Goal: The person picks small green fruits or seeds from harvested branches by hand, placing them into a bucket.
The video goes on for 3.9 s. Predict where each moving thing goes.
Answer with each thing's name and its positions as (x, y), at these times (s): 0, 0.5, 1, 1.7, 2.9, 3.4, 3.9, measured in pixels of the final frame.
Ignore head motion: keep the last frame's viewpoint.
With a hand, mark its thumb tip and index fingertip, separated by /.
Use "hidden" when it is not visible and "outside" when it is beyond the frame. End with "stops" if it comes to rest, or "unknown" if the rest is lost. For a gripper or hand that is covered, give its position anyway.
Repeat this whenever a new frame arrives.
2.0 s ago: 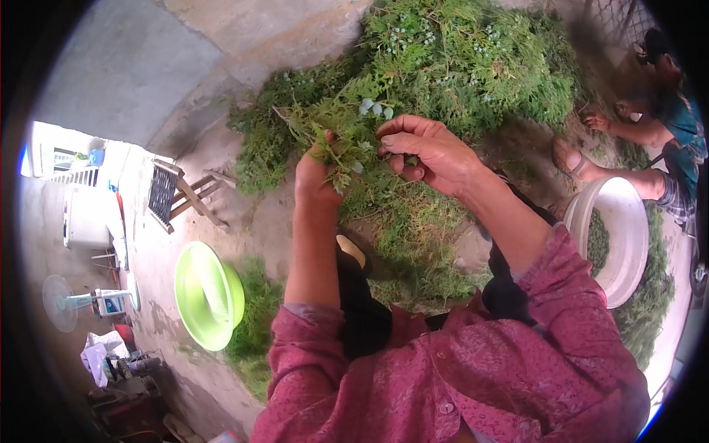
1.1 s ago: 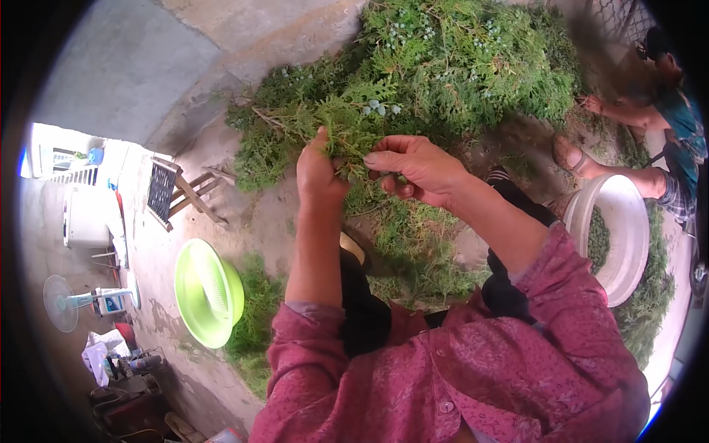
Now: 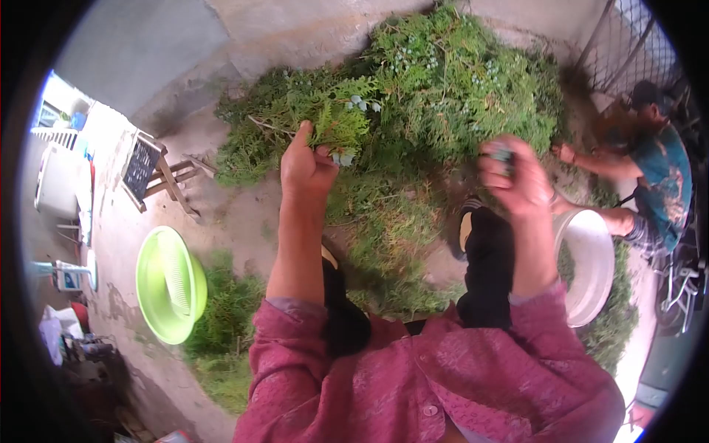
cypress branch with green fruits: (332, 125) (336, 126) (305, 131) (302, 137) (310, 145) (317, 156) (237, 170)
handful of small green fruits: hidden hidden hidden (384, 229) (366, 196) (357, 225) hidden
left hand: (304, 124)/(317, 122) (319, 123)/(326, 127) (304, 127)/(317, 132) (280, 131)/(293, 132) (333, 151)/(340, 135) (312, 144)/(318, 145) (227, 172)/(248, 202)
right hand: (508, 138)/(501, 145) (560, 223)/(565, 211) (335, 168)/(336, 164) (374, 215)/(363, 206) (347, 173)/(348, 170) (339, 210)/(328, 206) (561, 196)/(554, 190)

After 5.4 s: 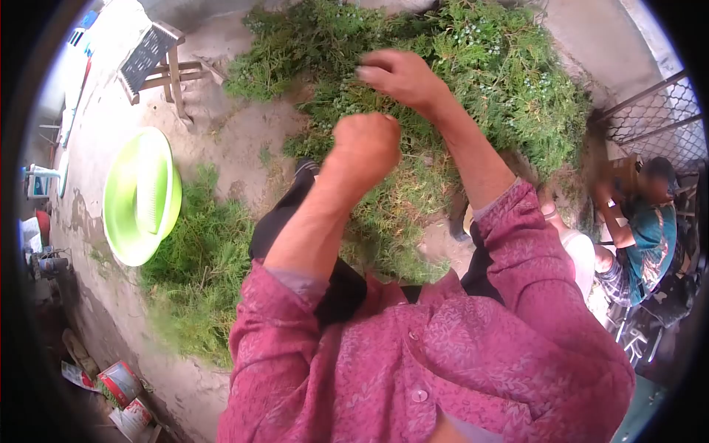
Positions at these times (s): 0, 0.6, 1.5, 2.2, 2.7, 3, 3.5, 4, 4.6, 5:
leafy cypress sprig: hidden hidden (440, 128) (493, 142) (495, 159) (494, 160) (491, 167) (486, 142) (455, 104) (460, 117)
left hand: (392, 152)/(380, 137) (337, 117)/(319, 97) (414, 125)/(411, 89) (496, 135)/(488, 140) (493, 133)/(485, 140) (494, 139)/(486, 146) (496, 160)/(491, 165) (507, 140)/(504, 149) (459, 88)/(465, 94) (428, 66)/(425, 68)
right hand: (362, 73)/(364, 64) (386, 156)/(387, 149) (454, 107)/(444, 112) (511, 126)/(502, 113) (510, 141)/(510, 129) (500, 133)/(505, 125) (558, 126)/(554, 123) (520, 123)/(514, 126) (496, 137)/(488, 127) (461, 148)/(463, 144)

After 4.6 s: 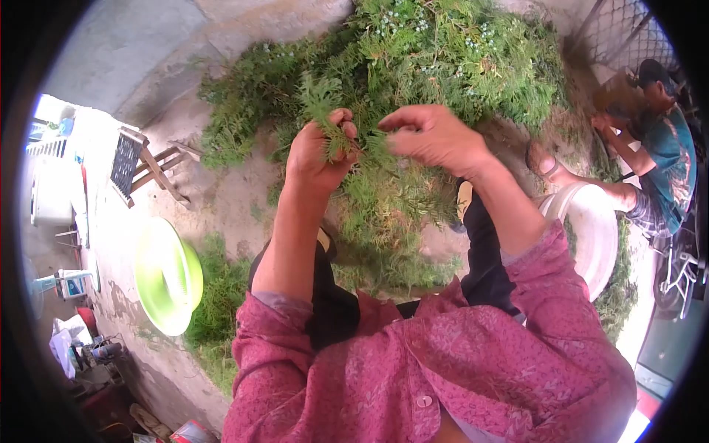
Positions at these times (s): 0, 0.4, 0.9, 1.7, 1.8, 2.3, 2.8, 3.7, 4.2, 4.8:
leafy cypress sprig: (338, 127) (376, 124) hidden hidden hidden hidden hidden hidden hidden hidden
left hand: (334, 109)/(343, 112) (291, 109)/(299, 107) (227, 145)/(243, 134) (222, 156)/(242, 142) (224, 155)/(245, 142) (225, 155)/(245, 145) (230, 155)/(251, 143) (230, 148)/(250, 141) (227, 157)/(243, 150) (215, 165)/(236, 153)
right hand: (387, 141)/(386, 130) (388, 156)/(393, 149) (378, 267)/(375, 252) (373, 252)/(373, 251) (366, 228)/(373, 223) (364, 207)/(372, 208) (368, 245)/(372, 236) (361, 216)/(364, 216) (373, 208)/(379, 209) (348, 237)/(346, 232)

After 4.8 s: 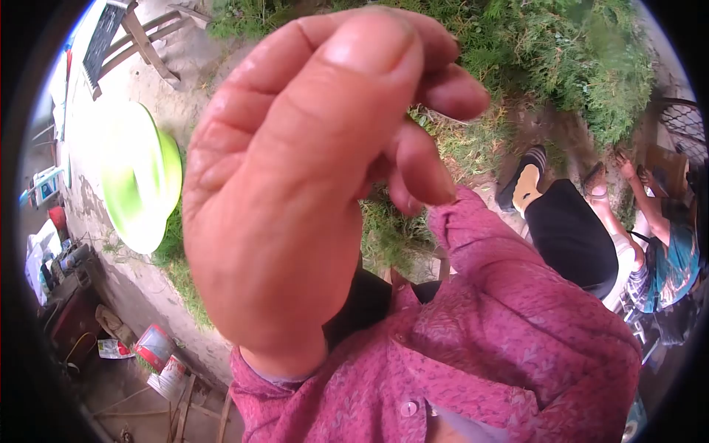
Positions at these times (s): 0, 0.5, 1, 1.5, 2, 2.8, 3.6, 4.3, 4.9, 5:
tiny cypress sprig: hidden (494, 158) (527, 209) hidden hidden hidden hidden hidden hidden hidden
small cypress sprig with fruits: hidden hidden hidden hidden hidden (573, 177) (631, 170) (632, 192) (616, 220) (610, 221)
handful of small green fruits: hidden hidden (538, 167) hidden hidden (586, 215) (664, 213) hidden hidden hidden
left hand: (298, 40)/(395, 32) (515, 201)/(515, 130) (507, 211)/(487, 208) (440, 220)/(433, 182) (436, 214)/(438, 167) (551, 218)/(539, 180) (628, 197)/(628, 188) (633, 216)/(630, 206) (608, 248)/(611, 234) (604, 248)/(605, 235)
right hand: (387, 170)/(386, 163) (498, 156)/(490, 148) (547, 153)/(535, 159) (439, 129)/(441, 135) (421, 127)/(432, 129) (597, 189)/(595, 197) (683, 213)/(663, 189) (646, 208)/(639, 198) (658, 218)/(646, 201) (633, 216)/(626, 197)

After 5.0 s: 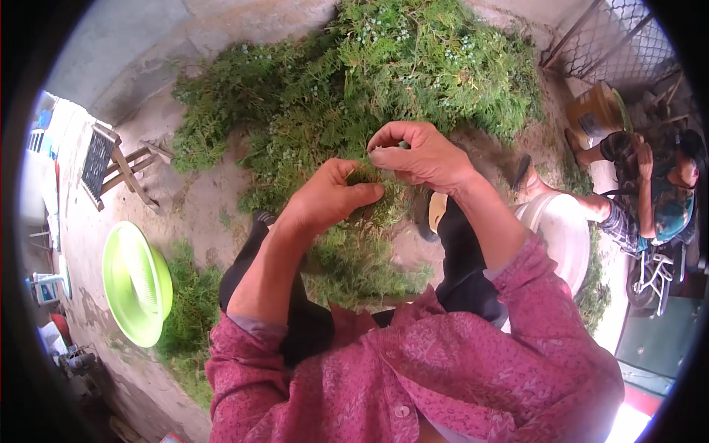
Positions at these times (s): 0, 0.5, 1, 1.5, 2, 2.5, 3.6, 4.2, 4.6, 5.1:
small cypress sprig with fruits: (371, 173) (386, 197) hidden hidden hidden hidden hidden hidden hidden hidden
long-stemmed cypress branch: hidden hidden hidden hidden hidden hidden (304, 125) (314, 92) (362, 99) (354, 109)
left hand: (381, 191)/(384, 184) (388, 216)/(391, 214) (347, 233)/(345, 203) (286, 197)/(271, 187) (253, 202)/(241, 187) (256, 208)/(246, 181) (301, 172)/(284, 157) (313, 101)/(312, 102) (372, 124)/(371, 120) (367, 126)/(362, 119)
right hand: (374, 155)/(373, 150) (407, 128)/(407, 133) (558, 235)/(562, 236) (387, 180)/(386, 172) (348, 220)/(348, 218) (349, 203)/(352, 204) (363, 183)/(367, 183) (368, 147)/(371, 144) (396, 115)/(404, 118) (397, 123)/(397, 122)

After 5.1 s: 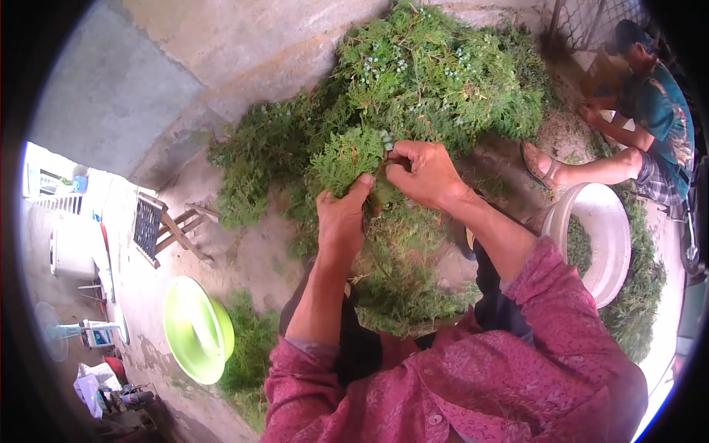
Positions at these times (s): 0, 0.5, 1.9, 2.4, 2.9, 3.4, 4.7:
long-stemmed cypress branch: (352, 163) (343, 175) (334, 177) (334, 164) (340, 174) (349, 178) (345, 189)
left hand: (366, 175)/(362, 169) (354, 185)/(349, 180) (329, 183)/(337, 189) (331, 169)/(347, 162) (343, 171)/(347, 168) (369, 182)/(365, 177) (347, 189)/(353, 209)
right hand: (392, 165)/(395, 163) (385, 148)/(374, 161) (395, 163)/(390, 161) (357, 214)/(358, 213) (380, 231)/(385, 223) (376, 174)/(383, 165) (366, 189)/(368, 189)

